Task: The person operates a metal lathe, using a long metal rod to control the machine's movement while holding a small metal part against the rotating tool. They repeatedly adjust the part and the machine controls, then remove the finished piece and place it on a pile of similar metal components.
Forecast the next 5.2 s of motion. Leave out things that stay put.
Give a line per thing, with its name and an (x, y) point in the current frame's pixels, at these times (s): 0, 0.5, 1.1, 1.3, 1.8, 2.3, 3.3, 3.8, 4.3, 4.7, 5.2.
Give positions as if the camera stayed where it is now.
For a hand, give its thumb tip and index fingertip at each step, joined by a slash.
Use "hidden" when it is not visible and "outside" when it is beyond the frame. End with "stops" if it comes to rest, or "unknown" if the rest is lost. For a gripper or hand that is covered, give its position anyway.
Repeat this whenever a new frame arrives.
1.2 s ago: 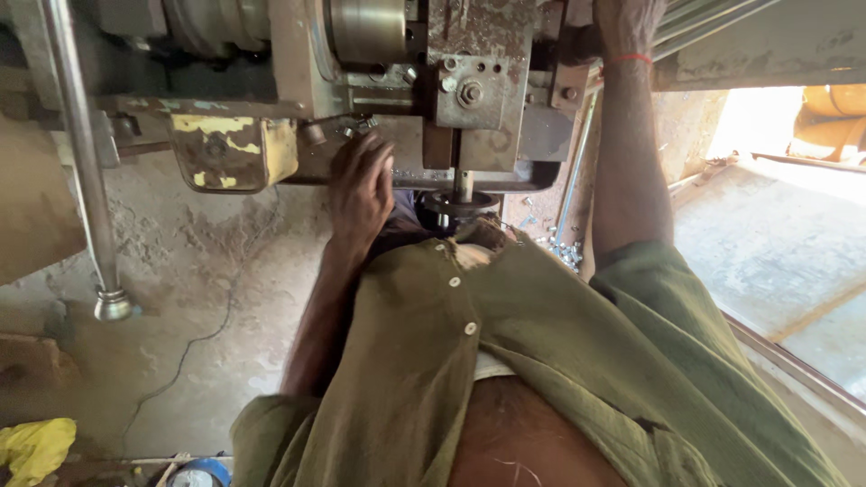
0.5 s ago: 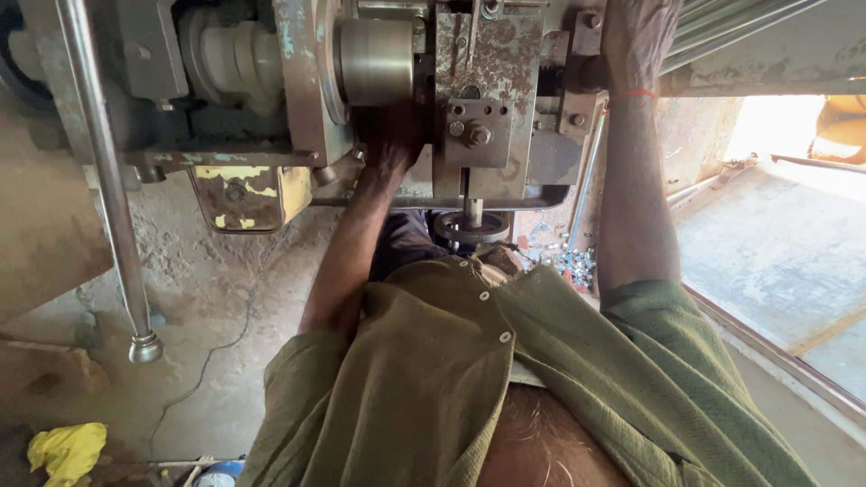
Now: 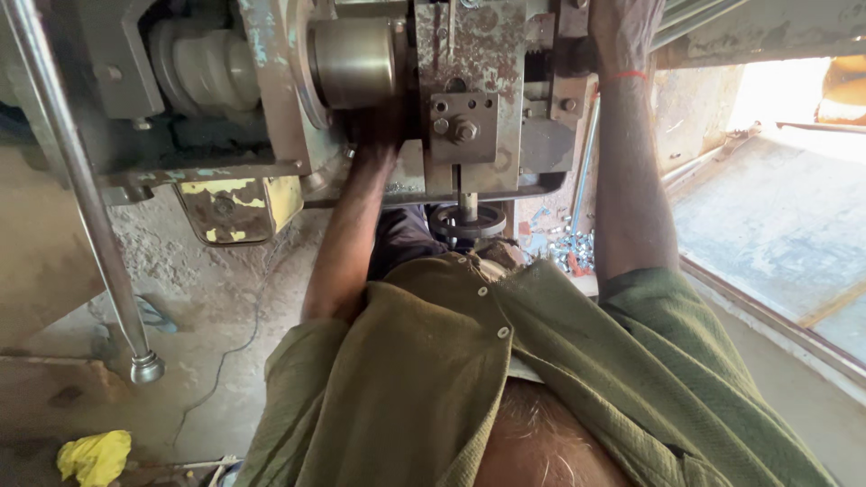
left hand: (405, 90)/(402, 61) (393, 206)/(394, 193) (361, 269)/(364, 250) (233, 345)/(235, 320) (63, 455)/(67, 451) outside outside (158, 275)/(186, 266) (152, 274)/(176, 265) outside (41, 430)/outside

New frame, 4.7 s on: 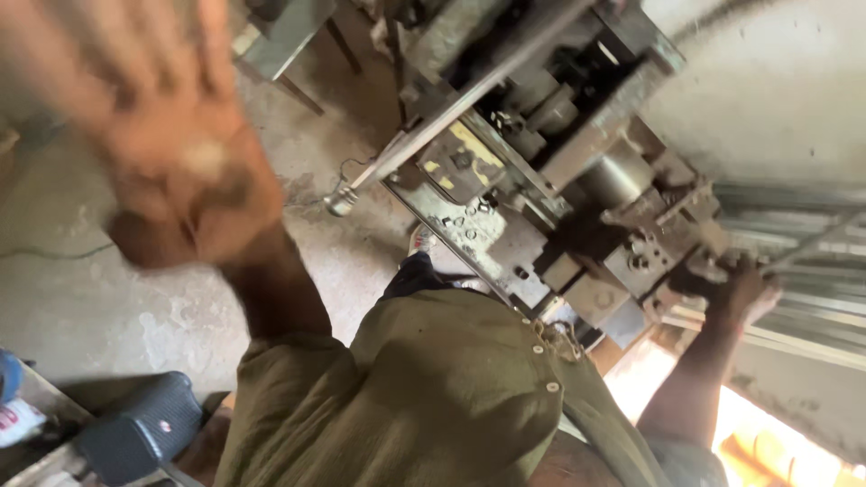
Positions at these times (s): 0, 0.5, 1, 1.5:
long steel lathe lever rod: (812, 245) (821, 173) (789, 215) hidden
left hand: (1, 187)/(5, 26) (237, 192)/(45, 128) (361, 188)/(187, 150) (459, 379)/(465, 373)
right hand: (741, 253)/(751, 256) (708, 201)/(773, 194) (683, 226)/(734, 221) unknown

